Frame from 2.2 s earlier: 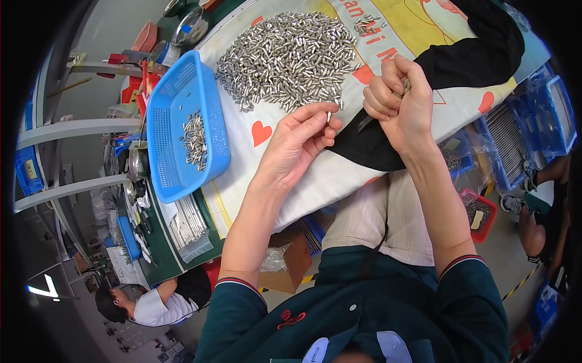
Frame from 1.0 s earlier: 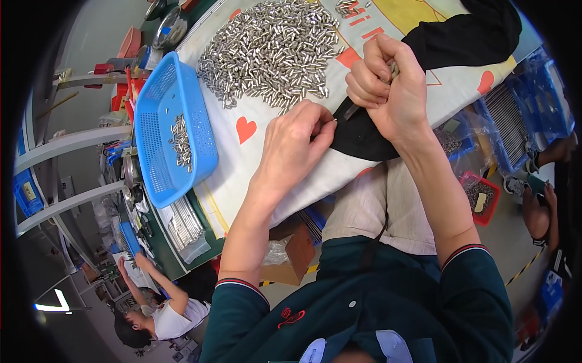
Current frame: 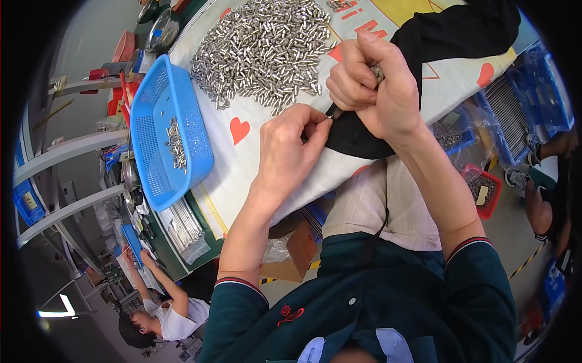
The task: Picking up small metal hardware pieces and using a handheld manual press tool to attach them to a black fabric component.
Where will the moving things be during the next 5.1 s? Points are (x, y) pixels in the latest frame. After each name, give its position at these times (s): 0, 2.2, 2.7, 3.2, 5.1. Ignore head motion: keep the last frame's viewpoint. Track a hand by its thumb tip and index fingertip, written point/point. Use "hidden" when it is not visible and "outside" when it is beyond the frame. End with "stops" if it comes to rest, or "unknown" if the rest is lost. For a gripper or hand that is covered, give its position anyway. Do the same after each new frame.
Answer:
small silver metal piece: (329, 118) (309, 106) (304, 107) hidden hidden
left hand: (323, 125)/(314, 126) (299, 105)/(315, 98) (294, 102)/(316, 96) (295, 95)/(296, 99) (326, 124)/(321, 125)

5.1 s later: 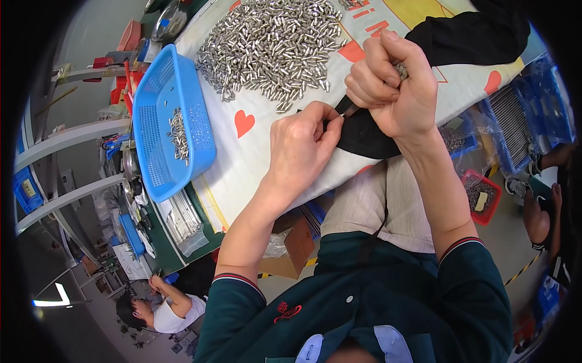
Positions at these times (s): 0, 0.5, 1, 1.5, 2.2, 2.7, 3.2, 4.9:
small silver metal piece: (342, 115) (342, 115) (342, 115) (331, 108) (313, 97) (308, 97) hidden hidden
left hand: (333, 121)/(327, 123) (334, 121)/(329, 124) (334, 120)/(328, 122) (315, 107)/(315, 104) (303, 96)/(318, 85) (299, 95)/(317, 87) (297, 92)/(295, 96) (331, 120)/(327, 121)
right hand: (386, 31)/(398, 81) (372, 33)/(387, 83) (340, 39)/(364, 81) (350, 33)/(377, 67) (358, 28)/(380, 69) unknown

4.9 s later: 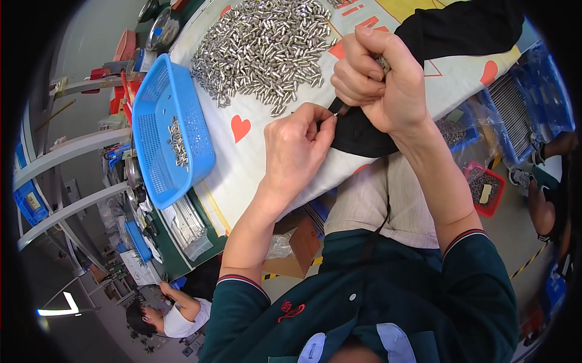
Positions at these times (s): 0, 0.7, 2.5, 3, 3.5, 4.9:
small silver metal piece: (336, 114) hidden (302, 97) (298, 97) (273, 102) hidden
left hand: (326, 120)/(321, 121) (326, 122)/(323, 122) (292, 96)/(309, 87) (285, 96)/(300, 89) (262, 94)/(275, 99) (328, 122)/(322, 123)

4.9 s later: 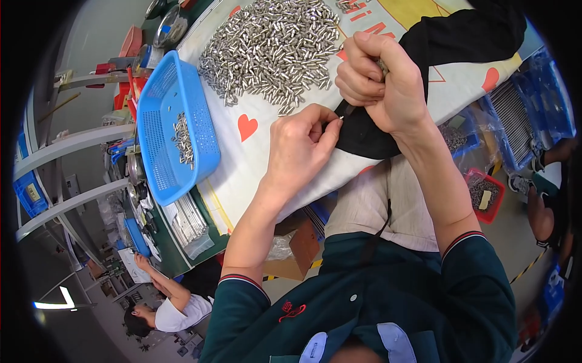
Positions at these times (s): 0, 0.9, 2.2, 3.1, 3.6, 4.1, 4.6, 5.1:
small silver metal piece: (341, 118) (340, 118) hidden (312, 103) (311, 103) hidden hidden hidden
small silver metal piece: hidden hidden hidden hidden hidden hidden (320, 94) (341, 117)
left hand: (333, 124)/(328, 125) (331, 124)/(327, 127) (337, 120)/(330, 118) (302, 100)/(316, 93) (302, 102)/(316, 90) (287, 102)/(287, 100) (315, 101)/(311, 98) (335, 122)/(327, 126)

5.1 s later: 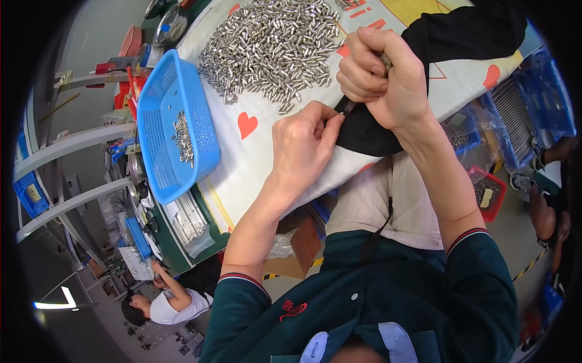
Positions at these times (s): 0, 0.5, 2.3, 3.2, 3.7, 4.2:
small silver metal piece: (342, 113) (342, 114) (312, 99) (297, 94) hidden hidden
left hand: (335, 119)/(327, 122) (335, 118)/(327, 122) (303, 98)/(314, 86) (284, 91)/(303, 89) (297, 100)/(287, 103) (306, 99)/(303, 100)
right hand: (361, 30)/(383, 70) (361, 29)/(383, 71) (345, 32)/(373, 63) (347, 33)/(375, 65) stops

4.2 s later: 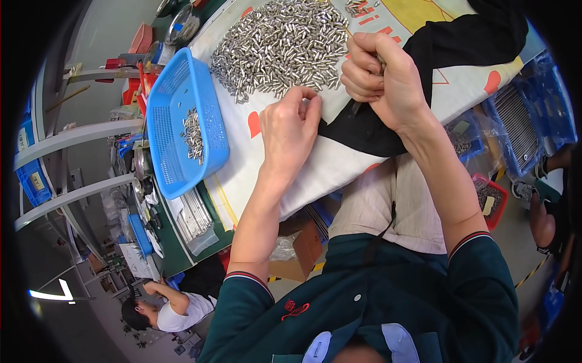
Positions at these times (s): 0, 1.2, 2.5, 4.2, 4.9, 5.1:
left hand: (314, 102)/(311, 103) (338, 125)/(332, 128) (342, 124)/(335, 121) (301, 101)/(297, 97) (339, 126)/(338, 120) (337, 128)/(333, 126)

